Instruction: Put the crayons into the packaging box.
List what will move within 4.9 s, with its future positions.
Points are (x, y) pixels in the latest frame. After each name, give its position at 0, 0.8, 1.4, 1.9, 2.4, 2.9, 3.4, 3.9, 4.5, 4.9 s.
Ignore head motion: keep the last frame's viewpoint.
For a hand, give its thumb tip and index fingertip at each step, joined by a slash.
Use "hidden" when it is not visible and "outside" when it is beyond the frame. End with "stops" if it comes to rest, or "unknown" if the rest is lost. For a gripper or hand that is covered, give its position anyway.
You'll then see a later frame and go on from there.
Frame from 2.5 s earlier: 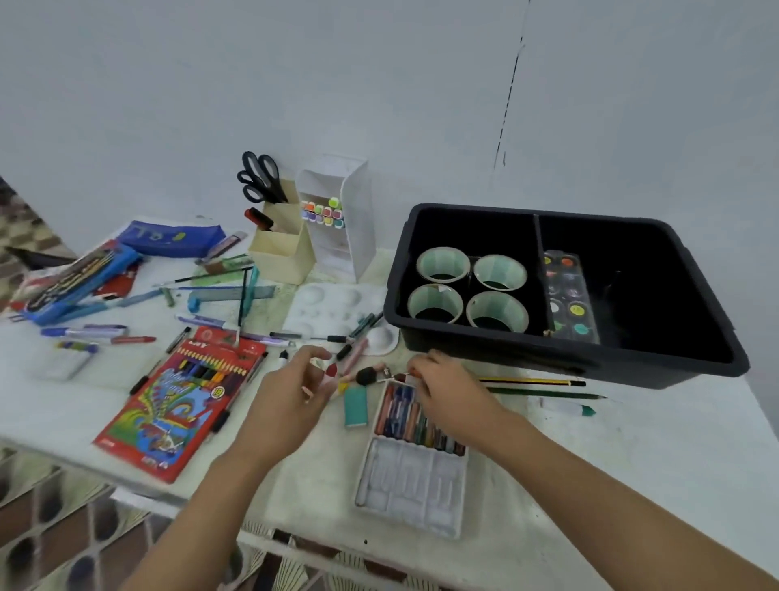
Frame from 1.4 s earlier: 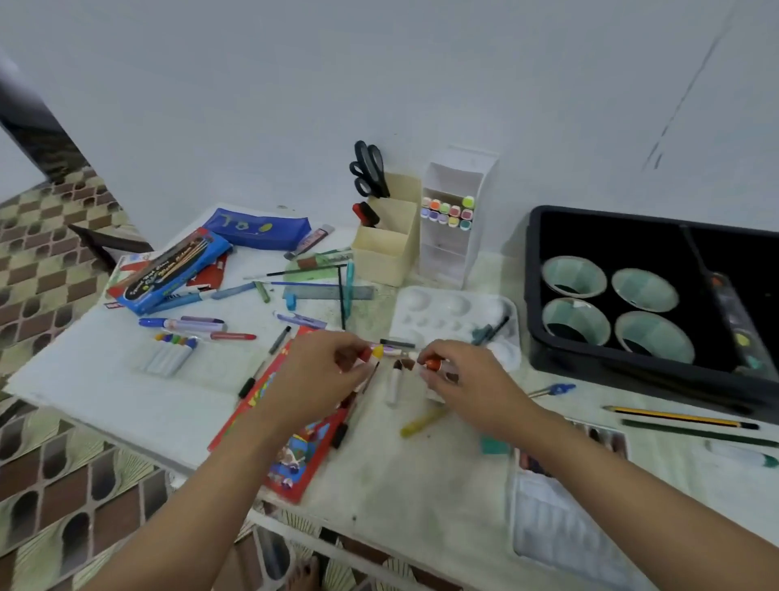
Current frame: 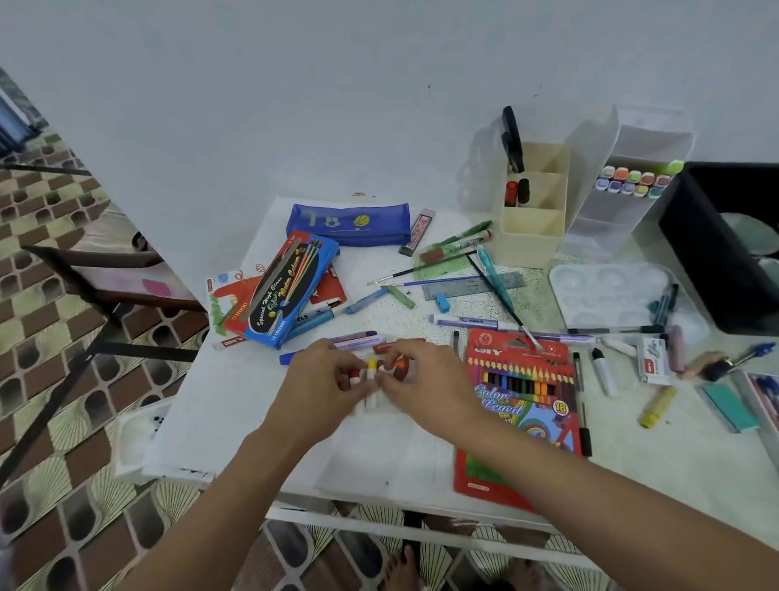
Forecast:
red-tipped white jumbo crayon: (354, 374) (352, 369) (381, 382) stops
orange-tipped white jumbo crayon: (400, 367) (402, 362) (418, 367) (400, 376) stops
left hand: (379, 378)/(372, 362) (371, 369)/(379, 348) (401, 360)/(394, 348) (386, 395)/(383, 360) (384, 400)/(380, 372) (379, 397)/(381, 373) (381, 390)/(381, 370) (358, 364)/(370, 342) (391, 333)/(396, 311) (411, 341)/(412, 331)
right hand: (377, 371)/(386, 371) (384, 371)/(378, 355) (413, 355)/(411, 352) (394, 364)/(392, 352) (390, 379)/(393, 368) (391, 381)/(390, 372) (399, 380)/(402, 374) (409, 365)/(390, 352) (503, 331)/(503, 324) (461, 324)/(462, 317)

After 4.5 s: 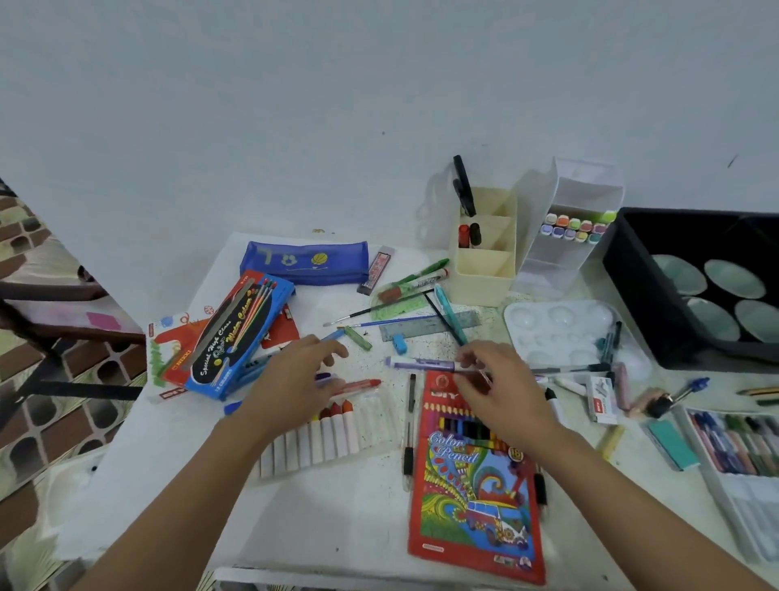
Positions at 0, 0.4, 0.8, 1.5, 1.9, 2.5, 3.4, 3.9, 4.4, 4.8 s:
red crayon: (357, 386) (362, 378) (358, 330) hidden hidden (354, 314) outside outside outside outside
purple crayon: (323, 377) (323, 377) (323, 377) (323, 377) (284, 372) (387, 330) outside outside outside outside
left hand: (345, 379)/(351, 355) (367, 386)/(368, 375) (357, 345)/(361, 343) (278, 312)/(291, 315) (254, 335)/(262, 330) (348, 324)/(356, 317) (769, 496)/(754, 465) outside/(769, 480) outside/(775, 477) outside/(759, 466)
right hand: (458, 375)/(458, 367) (417, 367)/(418, 359) (416, 363)/(419, 356) (371, 375)/(362, 364) (306, 370)/(304, 360) (385, 338)/(388, 338) (766, 445)/outside (760, 489)/(761, 473) (760, 468)/(763, 459) (767, 488)/(750, 456)

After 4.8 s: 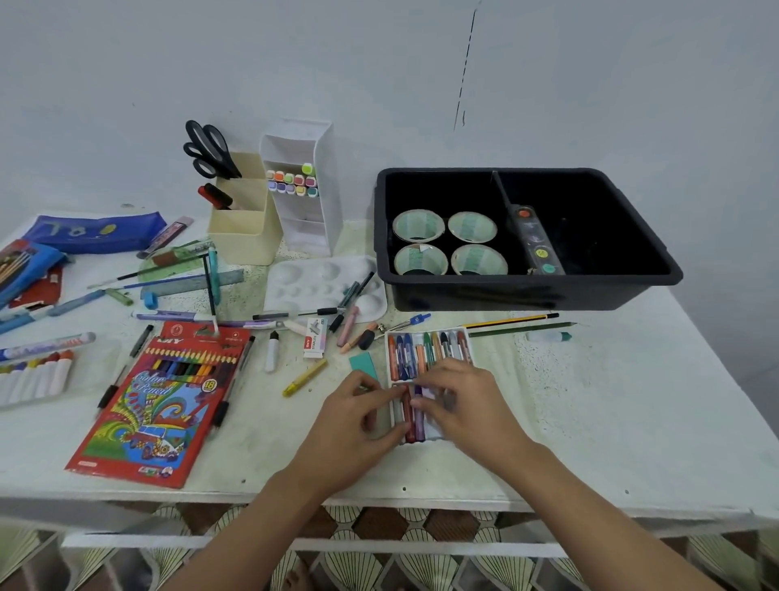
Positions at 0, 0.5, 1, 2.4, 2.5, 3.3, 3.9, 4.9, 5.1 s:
yellow crayon: (304, 378) (304, 378) (304, 377) (414, 408) (420, 405) (431, 412) (428, 407) stops
peach crayon: (357, 339) (357, 339) (353, 344) (441, 400) (445, 403) (443, 416) (439, 411) stops
left hand: (410, 422)/(408, 382) (408, 410)/(407, 379) (315, 377)/(307, 364) (432, 396)/(417, 377) (440, 394)/(425, 376) (445, 425)/(437, 379) (438, 428)/(432, 394) (404, 429)/(408, 397) (366, 427)/(375, 407)
right hand: (410, 400)/(408, 375) (408, 418)/(405, 379) (365, 344)/(360, 344) (439, 383)/(436, 369) (440, 388)/(435, 373) (438, 395)/(435, 380) (434, 425)/(431, 398) (363, 328)/(339, 332) (355, 325)/(344, 321)

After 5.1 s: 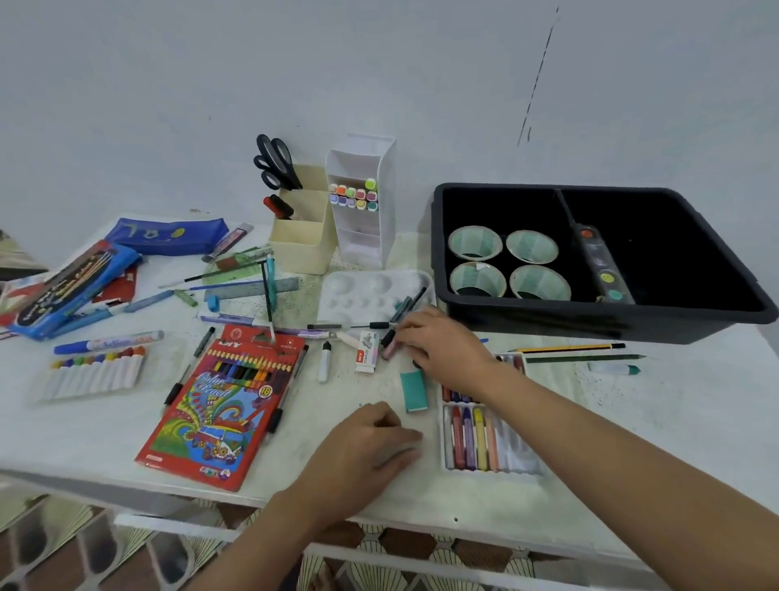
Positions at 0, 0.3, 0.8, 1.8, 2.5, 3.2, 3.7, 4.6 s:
pink crayon: (391, 349) (392, 347) (492, 369) (503, 441) (502, 447) (502, 447) (502, 447) hidden
white eraser with red label: (366, 352) (366, 352) (366, 352) (366, 352) (366, 352) (365, 355) (349, 339) (345, 266)
teal eraser: (414, 390) (414, 390) (414, 390) (414, 390) (414, 390) (404, 388) (388, 353) (373, 260)
left hand: (419, 450)/(428, 429) (427, 448)/(431, 435) (453, 447)/(460, 422) (479, 462)/(478, 426) (359, 388)/(369, 376) (370, 381)/(383, 334) (355, 351)/(363, 320) (350, 268)/(345, 253)
right hand: (408, 341)/(396, 336) (407, 337)/(395, 334) (481, 364)/(481, 371) (488, 445)/(506, 428) (428, 372)/(433, 374) (409, 414)/(399, 374) (380, 374)/(381, 340) (385, 260)/(385, 254)

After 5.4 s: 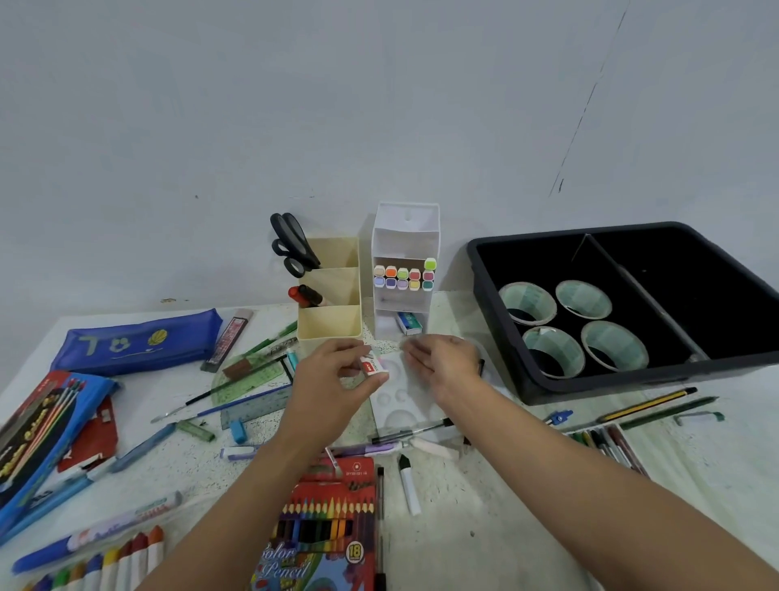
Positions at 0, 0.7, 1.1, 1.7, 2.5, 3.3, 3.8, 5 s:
white eraser with red label: (371, 364) (407, 351) (403, 339) (397, 323) stops
clear pen with black cap: (414, 431) (414, 431) (414, 431) (414, 431) (414, 431) (400, 415) (381, 419) (379, 422)
dark green crayon: (470, 397) (470, 397) (470, 397) (470, 397) (470, 397) (467, 394) (467, 406) (425, 460)
left hand: (385, 374)/(373, 347) (422, 361)/(408, 336) (401, 331)/(402, 328) (401, 351)/(402, 340) (391, 350)/(405, 328) (391, 414)/(393, 413) (369, 422)/(375, 418) (332, 503)/(333, 502)
right hand: (417, 340)/(418, 339) (426, 315)/(430, 326) (424, 319)/(428, 325) (415, 328)/(430, 321) (436, 332)/(427, 326) (489, 405)/(461, 398) (490, 400)/(471, 402) (405, 451)/(419, 442)

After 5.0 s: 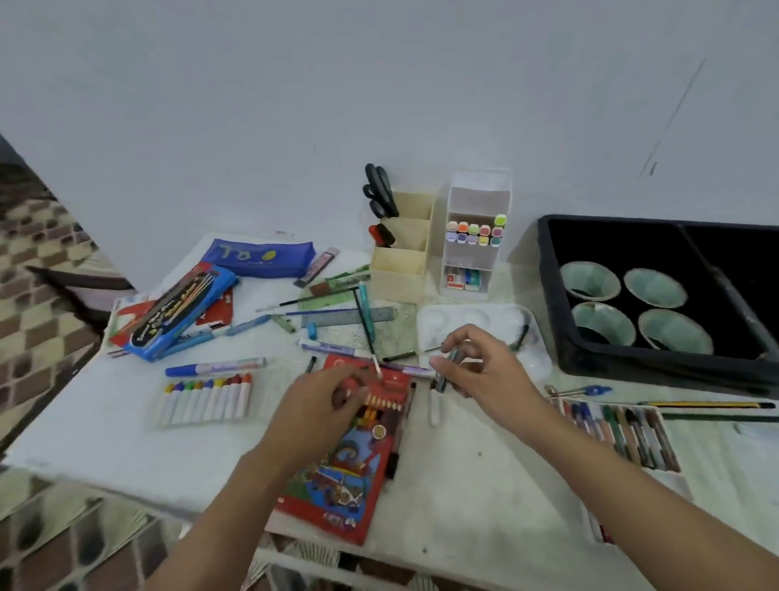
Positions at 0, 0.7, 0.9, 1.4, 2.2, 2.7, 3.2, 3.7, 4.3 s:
dark green crayon: (447, 369) (261, 377) (285, 362) (303, 340) (368, 342) (571, 396) (684, 507) (680, 518) (693, 529)
light blue crayon: (248, 324) (248, 324) (248, 324) (259, 320) (327, 315) (514, 421) (652, 497) (665, 510) (666, 519)
left hand: (367, 386)/(368, 387) (226, 388)/(243, 359) (229, 381)/(251, 360) (252, 326)/(260, 309) (319, 317)/(324, 316) (536, 412)/(517, 432) (695, 512)/(669, 481) (700, 533)/(678, 465) (697, 530)/(673, 475)
right hand: (431, 358)/(445, 356) (251, 361)/(254, 356) (276, 352)/(268, 354) (290, 340)/(282, 339) (366, 321)/(354, 319) (569, 397)/(565, 396) (675, 482)/(679, 482) (679, 512)/(680, 497) (676, 517)/(683, 499)

